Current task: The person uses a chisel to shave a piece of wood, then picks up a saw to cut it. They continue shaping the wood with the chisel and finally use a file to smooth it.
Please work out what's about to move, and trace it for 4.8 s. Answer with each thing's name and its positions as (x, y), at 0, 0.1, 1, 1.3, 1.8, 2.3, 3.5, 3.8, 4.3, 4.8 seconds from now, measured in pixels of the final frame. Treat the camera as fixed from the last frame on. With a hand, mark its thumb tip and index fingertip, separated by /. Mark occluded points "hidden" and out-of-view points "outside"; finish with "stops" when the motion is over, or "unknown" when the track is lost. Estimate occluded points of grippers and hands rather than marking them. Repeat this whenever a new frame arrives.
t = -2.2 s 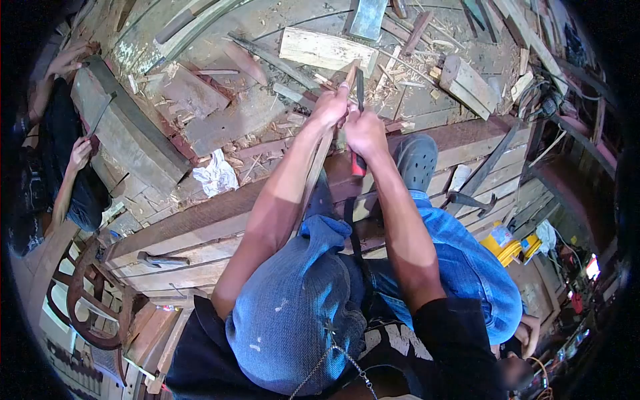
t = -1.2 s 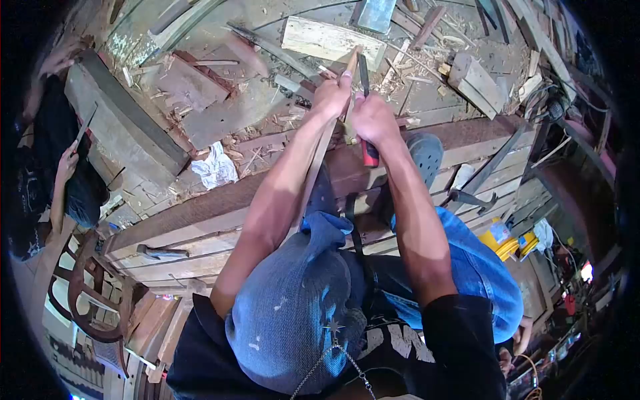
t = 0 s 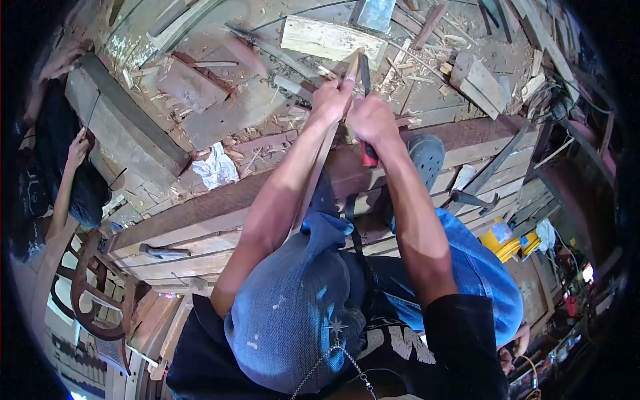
flat chisel blade with red and black handle: (367, 108) (367, 107) (369, 108) (368, 106) (370, 97) (366, 112) (355, 107) (356, 103) (355, 103) (373, 111)
left hand: (353, 77)/(346, 92) (352, 78)/(346, 93) (352, 74)/(348, 85) (355, 76)/(344, 84) (355, 75)/(351, 80) (349, 72)/(349, 73) (349, 70)/(343, 75) (343, 78)/(354, 87) (341, 100)/(338, 85) (338, 102)/(339, 90)
right hand: (359, 98)/(371, 104) (358, 93)/(371, 104) (360, 96)/(371, 105) (358, 95)/(369, 104) (360, 85)/(372, 96) (358, 98)/(369, 106) (346, 101)/(355, 103) (343, 94)/(350, 104) (342, 94)/(351, 103) (366, 102)/(369, 112)

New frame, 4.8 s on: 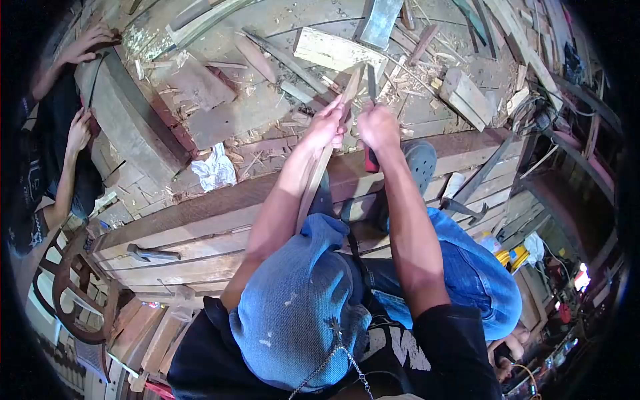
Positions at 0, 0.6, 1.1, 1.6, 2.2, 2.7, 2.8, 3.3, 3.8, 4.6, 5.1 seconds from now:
flat chisel blade with red and black handle: (372, 116) (363, 117) (361, 114) (365, 104) (374, 118) (379, 110) (378, 111) (375, 109) (385, 110) (381, 116) (375, 118)
right hand: (366, 108)/(367, 118) (346, 106)/(356, 115) (351, 101)/(355, 108) (358, 98)/(358, 107) (366, 101)/(367, 121) (369, 100)/(369, 114) (366, 98)/(369, 112) (368, 96)/(367, 112) (373, 98)/(375, 111) (376, 99)/(375, 116) (370, 104)/(370, 116)

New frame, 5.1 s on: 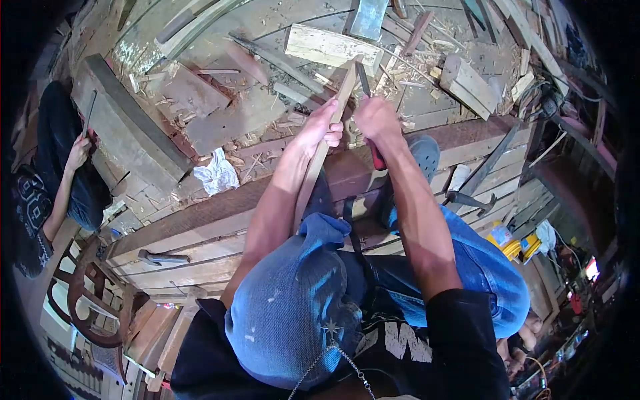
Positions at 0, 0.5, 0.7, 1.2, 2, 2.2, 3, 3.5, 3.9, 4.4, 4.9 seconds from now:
flat chisel blade with red and black handle: (371, 114) (373, 98) (377, 110) (361, 112) (359, 112) (359, 111) (360, 113) (361, 115) (361, 112) (366, 110) (366, 99)
left hand: (337, 103)/(342, 97) (336, 104)/(341, 100) (334, 101)/(339, 95) (339, 101)/(341, 95) (339, 100)/(340, 92) (340, 104)/(340, 97) (340, 103)/(342, 95) (340, 99)/(339, 92) (340, 104)/(340, 97) (340, 102)/(339, 96) (351, 92)/(359, 93)
right hand: (364, 100)/(366, 112) (368, 83)/(370, 94) (371, 98)/(373, 111) (352, 101)/(357, 110) (345, 98)/(353, 107) (347, 98)/(352, 106) (349, 104)/(355, 115) (349, 104)/(357, 110) (345, 104)/(353, 111) (354, 99)/(361, 107) (348, 90)/(355, 91)

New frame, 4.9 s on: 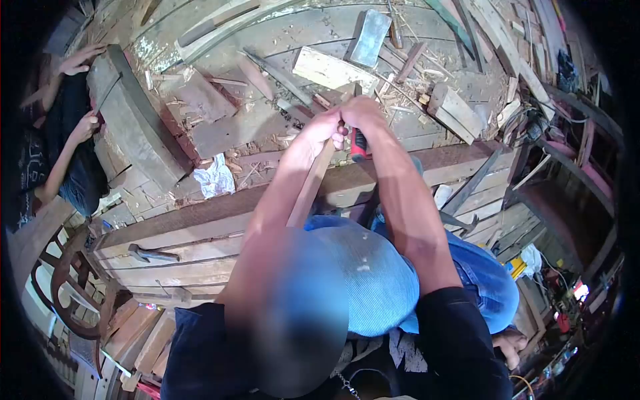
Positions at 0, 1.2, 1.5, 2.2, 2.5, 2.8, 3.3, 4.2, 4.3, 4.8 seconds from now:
long narrow wooden stick: (324, 158) (338, 162) (336, 180) (226, 301) (343, 300) (394, 259) (404, 215) (414, 204) (414, 206) (415, 212)
flat chisel blade with red and black handle: (358, 120) (409, 101) (460, 94) (539, 30) hidden (605, 155) (569, 105) (570, 114) (573, 120) (578, 125)
left hand: (345, 113)/(352, 114) (338, 154)/(345, 131) (298, 212)/(325, 161) (233, 311)/(228, 238) (297, 295)/(287, 236) (315, 284)/(321, 209) (335, 264)/(344, 196) (369, 241)/(347, 206) (370, 244)/(339, 217) (371, 247)/(334, 227)
right hand: (343, 110)/(349, 112) (400, 84)/(390, 87) (412, 89)/(406, 69) (196, 317)/(174, 197) (541, 298)/(543, 229) (550, 235)/(570, 150) (533, 183)/(522, 122) (527, 160)/(518, 117) (530, 165)/(523, 122) (536, 174)/(525, 128)

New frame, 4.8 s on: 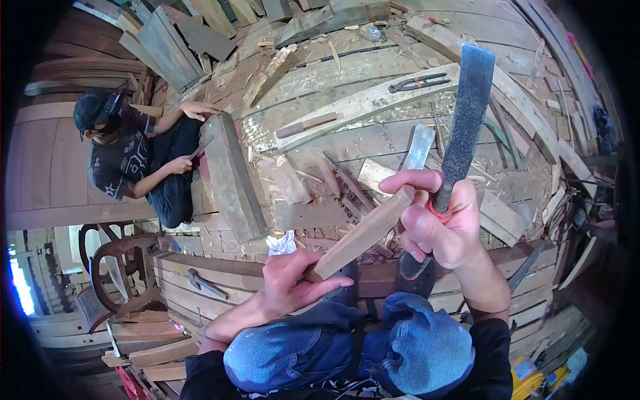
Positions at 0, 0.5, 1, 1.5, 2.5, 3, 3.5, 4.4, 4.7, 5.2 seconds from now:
long narrow wooden stick: (352, 244) (350, 242) (347, 239) (343, 235) (333, 229) (337, 225) (340, 225) (346, 229) (348, 232) (329, 230)
flat chisel blade with red and black handle: (453, 168) (451, 166) (444, 164) (433, 163) (403, 206) (407, 185) (396, 202) (409, 225) (421, 237) (422, 248)
left hand: (347, 284)/(324, 261) (344, 281)/(330, 246) (341, 279)/(328, 244) (336, 280)/(341, 261) (336, 249)/(332, 244) (335, 250)/(331, 242) (334, 254)/(320, 247) (336, 261)/(331, 251) (338, 263)/(335, 253) (326, 258)/(321, 271)
right hand: (402, 210)/(381, 185) (397, 209)/(379, 183) (392, 206)/(374, 182) (388, 186)/(376, 165) (404, 209)/(409, 212) (407, 191)/(418, 197) (397, 205)/(411, 213) (416, 205)/(420, 247) (430, 210)/(434, 262) (421, 247)/(406, 253)

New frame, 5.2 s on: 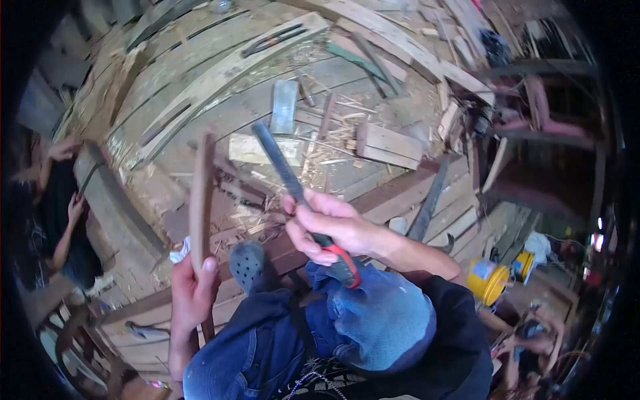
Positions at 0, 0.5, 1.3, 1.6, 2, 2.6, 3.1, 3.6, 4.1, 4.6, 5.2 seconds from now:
long narrow wooden stick: (201, 225) (210, 215) (248, 218) (248, 227) (222, 244) (208, 249) (225, 229) (227, 207) (68, 48) hidden hidden
flat chisel blade with red and black handle: (305, 205) (318, 217) (369, 222) (366, 222) (367, 211) (368, 214) (368, 216) (367, 216) hidden hidden hidden
left hand: (211, 257)/(214, 273) (222, 247)/(229, 264) (245, 261)/(243, 246) (244, 262)/(246, 246) (226, 268)/(230, 262) (216, 279)/(226, 270) (227, 268)/(228, 252) (227, 250)/(232, 233) (45, 133)/(100, 160) unknown
right hand: (302, 204)/(290, 217) (312, 239)/(290, 217) (360, 232)/(370, 233) (357, 235)/(368, 237) (357, 224)/(370, 222) (354, 216)/(368, 212) (361, 232)/(375, 232) (362, 231)/(376, 232) (458, 69)/(434, 55) outside/(472, 6) unknown

